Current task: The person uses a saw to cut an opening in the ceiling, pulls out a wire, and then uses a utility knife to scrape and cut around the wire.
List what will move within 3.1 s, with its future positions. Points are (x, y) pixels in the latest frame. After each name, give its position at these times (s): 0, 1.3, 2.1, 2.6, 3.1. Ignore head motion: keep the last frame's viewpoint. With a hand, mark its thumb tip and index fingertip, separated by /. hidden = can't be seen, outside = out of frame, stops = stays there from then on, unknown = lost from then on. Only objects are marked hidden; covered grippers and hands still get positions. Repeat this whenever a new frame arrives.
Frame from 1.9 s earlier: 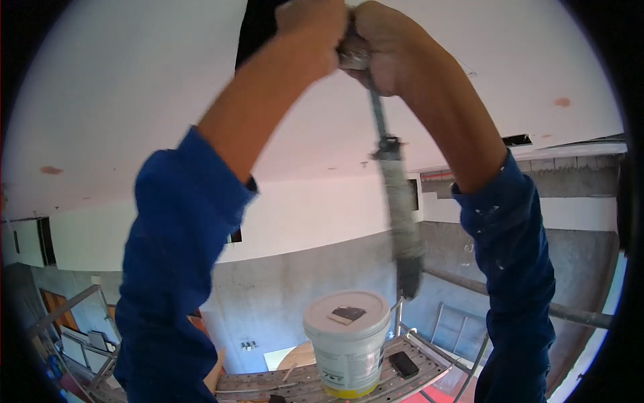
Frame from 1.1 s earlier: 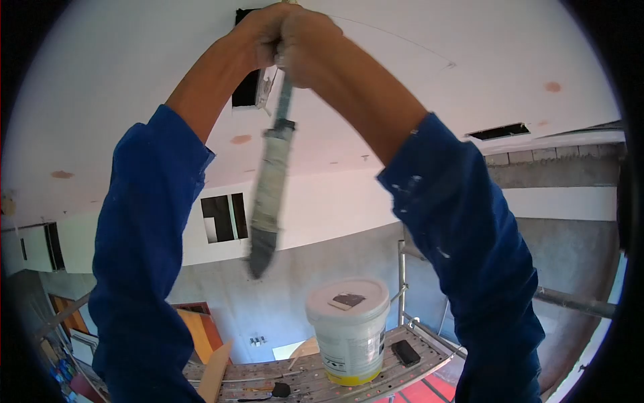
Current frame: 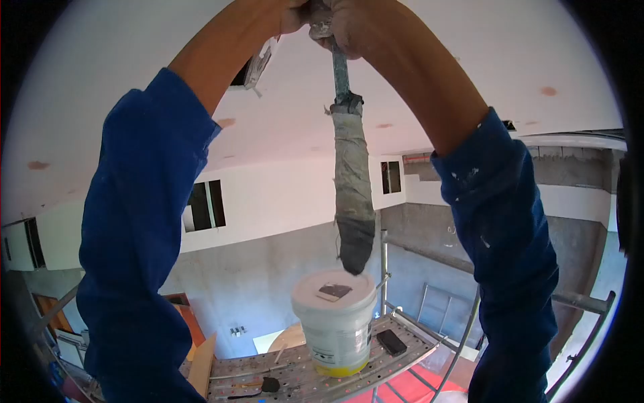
hand saw with tape-wrapped handle: (348, 126) (411, 89) (412, 79) (407, 59) (394, 109)
left hand: outside (420, 68)/(426, 96) (418, 73)/(424, 95) (397, 48)/(398, 69) (311, 41)/(341, 66)
right hand: outside (337, 1)/(345, 5) outside/(334, 3) outside (340, 12)/(360, 18)

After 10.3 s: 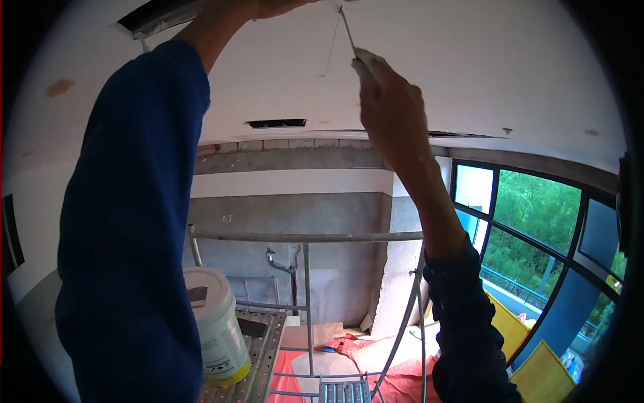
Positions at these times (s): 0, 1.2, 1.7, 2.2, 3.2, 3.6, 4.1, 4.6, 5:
hand saw with tape-wrapped handle: (364, 60) hidden hidden (351, 58) (360, 54) (352, 45) (356, 42) (361, 61) (347, 41)

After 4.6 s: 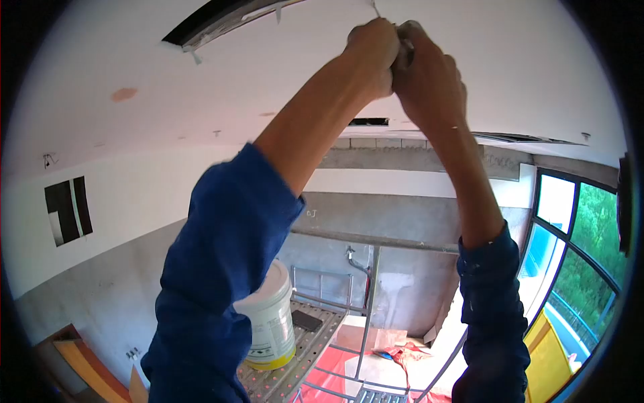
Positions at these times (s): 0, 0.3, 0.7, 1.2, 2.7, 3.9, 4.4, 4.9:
hand saw with tape-wrapped handle: (402, 48) (386, 29) (376, 21) (396, 51) (392, 48) (391, 30) (398, 47) (384, 22)
left hand: (388, 22)/(399, 28) (383, 20)/(393, 25) (379, 15)/(388, 22) (390, 36)/(397, 45) (405, 48)/(396, 60) (390, 36)/(395, 38) (403, 42)/(401, 57) (384, 21)/(387, 34)
right hand: (398, 45)/(399, 34) (392, 49)/(392, 29) (378, 44)/(386, 33) (393, 67)/(396, 52) outside/(387, 397) (398, 37)/(399, 38) (407, 68)/(405, 62) (384, 35)/(382, 35)

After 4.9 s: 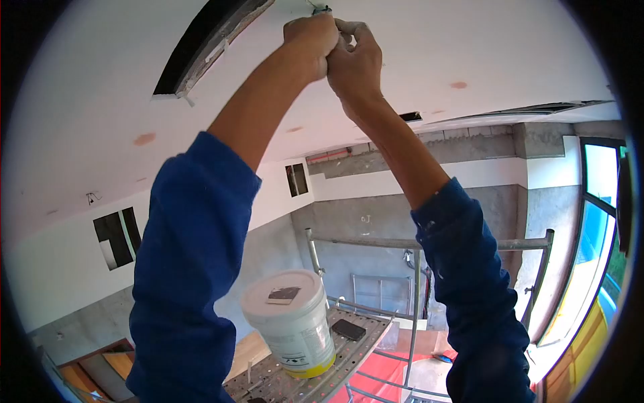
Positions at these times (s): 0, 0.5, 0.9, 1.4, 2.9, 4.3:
hand saw with tape-wrapped handle: (327, 17) (327, 21) (329, 28) (333, 38) (346, 51) (345, 40)
left hand: (329, 16)/(340, 27) (325, 21)/(339, 30) (327, 32)/(339, 43) (336, 32)/(348, 48) (340, 42)/(337, 50) (337, 33)/(348, 42)
right hand: (326, 32)/(332, 31) (329, 40)/(334, 40) (328, 44)/(335, 43) (335, 61)/(339, 54) (337, 54)/(344, 55) (341, 48)/(346, 51)

